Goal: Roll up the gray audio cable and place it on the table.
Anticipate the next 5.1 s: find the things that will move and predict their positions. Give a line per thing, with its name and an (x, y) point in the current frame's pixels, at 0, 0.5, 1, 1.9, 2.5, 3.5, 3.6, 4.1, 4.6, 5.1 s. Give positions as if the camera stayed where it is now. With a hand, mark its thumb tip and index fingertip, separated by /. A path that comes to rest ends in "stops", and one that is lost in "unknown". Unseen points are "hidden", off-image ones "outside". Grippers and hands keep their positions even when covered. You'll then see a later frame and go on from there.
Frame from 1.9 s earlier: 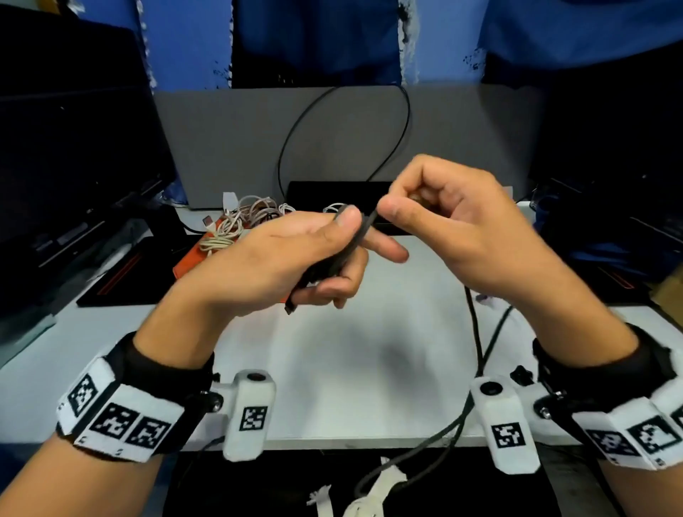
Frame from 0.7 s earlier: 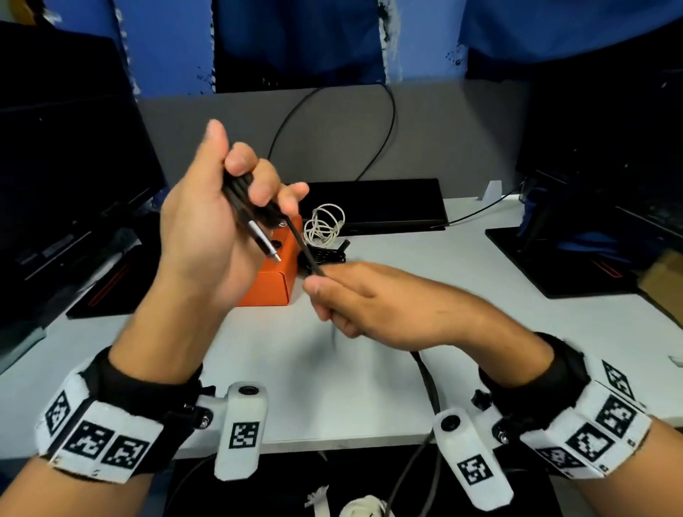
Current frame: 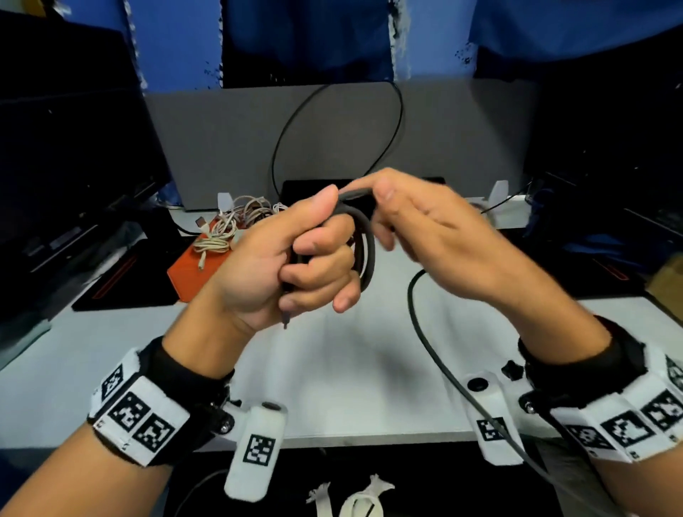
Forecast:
gray audio cable: (350, 235) (338, 222) (352, 197) (349, 225) (338, 201) (248, 165) (250, 178) (361, 222) (335, 255) (365, 252)
left hand: (352, 193)/(312, 245) (343, 166)/(343, 213) (311, 151)/(321, 198) (339, 198)/(378, 254) (330, 166)/(330, 229) (203, 96)/(271, 110) (245, 121)/(283, 131) (334, 183)/(367, 235) (332, 183)/(328, 272) (377, 211)/(361, 280)
right hand: (377, 182)/(351, 206) (364, 189)/(352, 232) (376, 163)/(391, 231) (370, 183)/(348, 192) (358, 185)/(349, 225) (321, 281)/(314, 297) (308, 307)/(296, 317) (373, 166)/(362, 208) (346, 211)/(368, 247) (383, 177)/(366, 257)

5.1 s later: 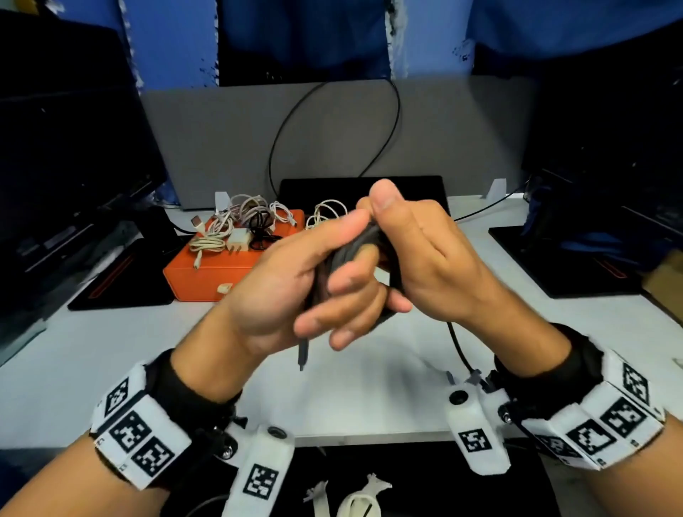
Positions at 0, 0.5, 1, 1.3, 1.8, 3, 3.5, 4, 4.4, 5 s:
gray audio cable: (357, 250) (259, 177) (335, 251) (344, 277) (319, 260) (338, 256) (397, 210) (357, 239) (350, 224) (343, 221)
left hand: (369, 210)/(352, 279) (291, 162)/(316, 211) (342, 185)/(316, 254) (338, 202)/(304, 260) (330, 169)/(325, 232) (339, 239)/(351, 199) (357, 212)/(347, 238) (343, 218)/(339, 230) (333, 201)/(334, 221) (333, 199)/(325, 212)
right hand: (375, 175)/(359, 256) (310, 287)/(305, 299) (338, 207)/(361, 212) (331, 217)/(342, 245) (338, 194)/(330, 236) (346, 195)/(345, 237) (403, 150)/(399, 198) (379, 205)/(363, 232) (380, 207)/(362, 208) (378, 168)/(351, 224)

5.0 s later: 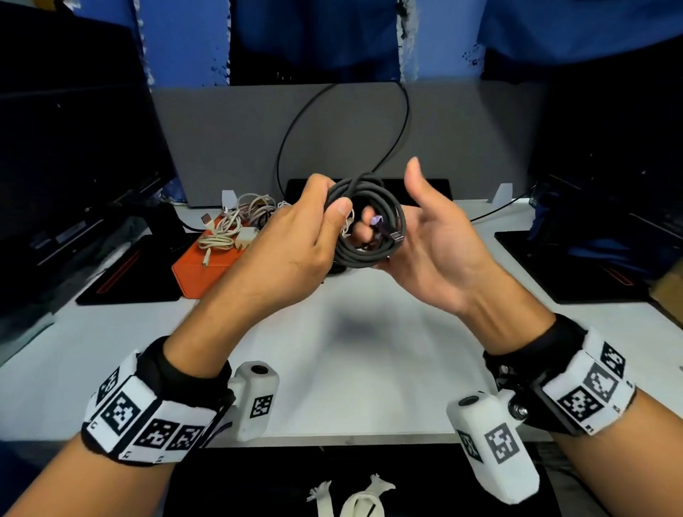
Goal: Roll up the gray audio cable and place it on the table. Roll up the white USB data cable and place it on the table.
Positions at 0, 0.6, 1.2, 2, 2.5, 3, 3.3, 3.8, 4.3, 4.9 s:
gray audio cable: (364, 222) (359, 231) (389, 247) (387, 252) stops
white data cable: (350, 212) (350, 212) (350, 212) (303, 225) (309, 186) (321, 188) (315, 186) (321, 183) (328, 182) (310, 188)
left hand: (348, 200)/(339, 212) (349, 202)/(336, 221) (340, 256)/(329, 276) (354, 288)/(340, 273) (344, 223)/(331, 215) (326, 187)/(327, 201) (315, 183)/(318, 198) (325, 202)/(306, 197) (349, 199)/(350, 202) (275, 165)/(299, 174)
right hand: (394, 171)/(366, 225) (368, 244)/(356, 243) (400, 242)/(400, 249) (338, 232)/(345, 232) (364, 181)/(356, 183) (383, 185)/(395, 147) (356, 219)/(354, 203) (354, 224)/(364, 225) (362, 213)/(368, 238) (412, 200)/(382, 198)

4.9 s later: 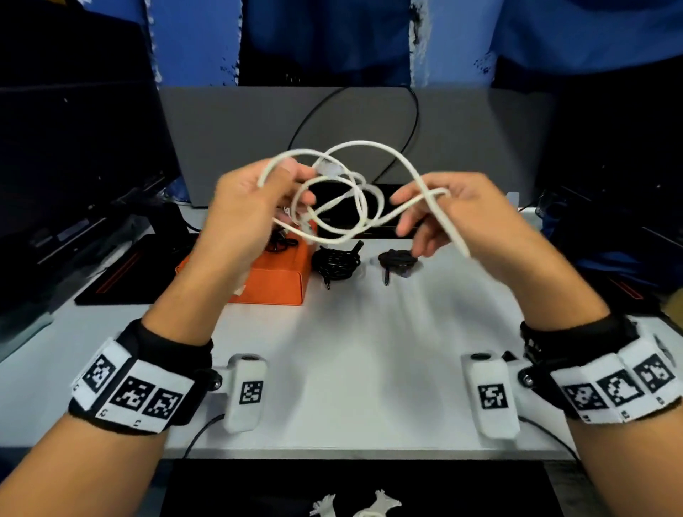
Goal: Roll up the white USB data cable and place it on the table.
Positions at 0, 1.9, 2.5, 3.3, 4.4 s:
white data cable: (344, 197) (483, 170) (389, 170) (344, 235) (345, 178)
left hand: (289, 168)/(313, 178) (328, 199)/(314, 240) (336, 184)/(355, 214) (371, 208)/(356, 242) (297, 139)/(359, 135)
right hand: (426, 207)/(396, 205) (610, 129)/(624, 114) (413, 180)/(392, 185) (327, 287)/(343, 303) (363, 215)/(342, 202)

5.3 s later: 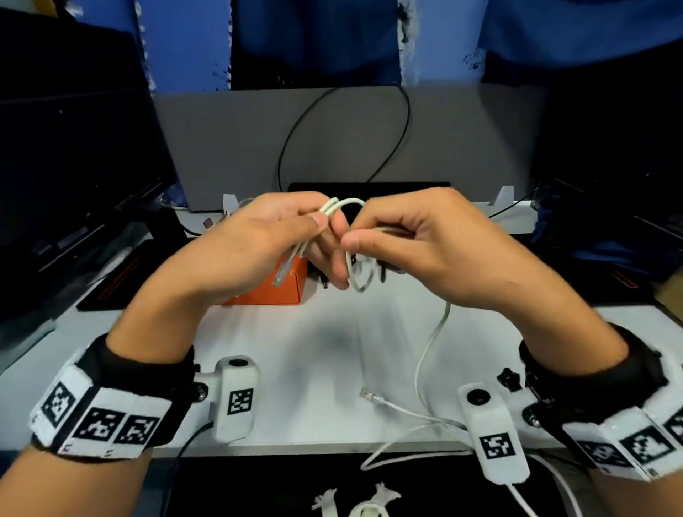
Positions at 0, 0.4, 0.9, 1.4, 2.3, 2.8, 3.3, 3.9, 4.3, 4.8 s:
white data cable: (348, 229) (359, 219) (369, 191) (284, 170) (313, 170) (297, 149) (354, 194) (281, 167) (349, 214) (347, 214)
left hand: (326, 216)/(344, 239) (337, 213)/(368, 237) (342, 188)/(363, 199) (308, 171)/(310, 128) (270, 145)/(280, 145) (253, 132)/(278, 141) (324, 183)/(349, 212) (279, 139)/(310, 157) (345, 216)/(358, 253) (345, 205)/(361, 247)
right hand: (345, 243)/(354, 266) (379, 170)/(384, 187) (384, 165)/(376, 206) (313, 296)/(314, 308) (438, 161)/(443, 203) (449, 221)/(451, 133) (391, 154)/(382, 88) (320, 272)/(330, 283) (350, 210)/(354, 191) (368, 180)/(374, 225)

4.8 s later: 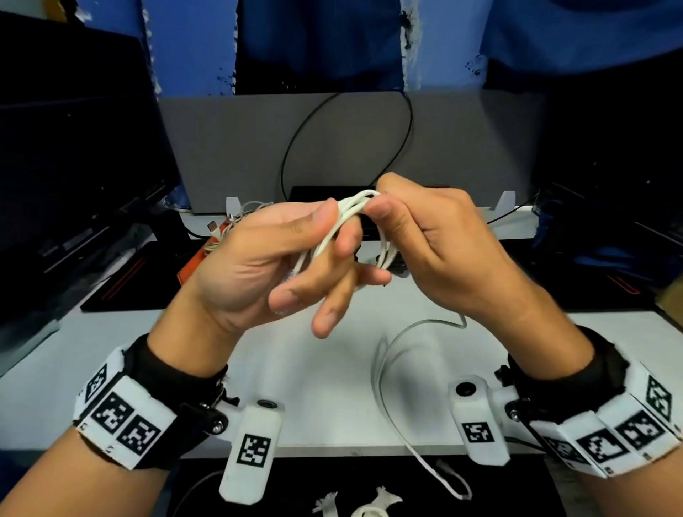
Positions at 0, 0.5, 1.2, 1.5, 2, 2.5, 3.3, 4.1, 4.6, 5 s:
white data cable: (352, 219) (288, 173) (345, 209) (333, 239) (347, 246) (321, 189) (349, 213) (308, 191) (339, 240) (339, 233)
left hand: (350, 210)/(366, 252) (260, 143)/(312, 144) (331, 196)/(348, 236) (340, 203)/(345, 268) (375, 213)/(373, 273) (291, 148)/(318, 171) (345, 193)/(348, 233) (299, 153)/(334, 192) (350, 214)/(333, 262) (334, 175)/(339, 236)
right hand: (373, 186)/(378, 229) (330, 248)/(310, 232) (366, 191)/(349, 223) (358, 209)/(351, 249) (386, 193)/(371, 249) (362, 198)/(337, 207) (372, 182)/(352, 188) (321, 283)/(320, 285) (356, 225)/(381, 221) (354, 203)/(354, 241)

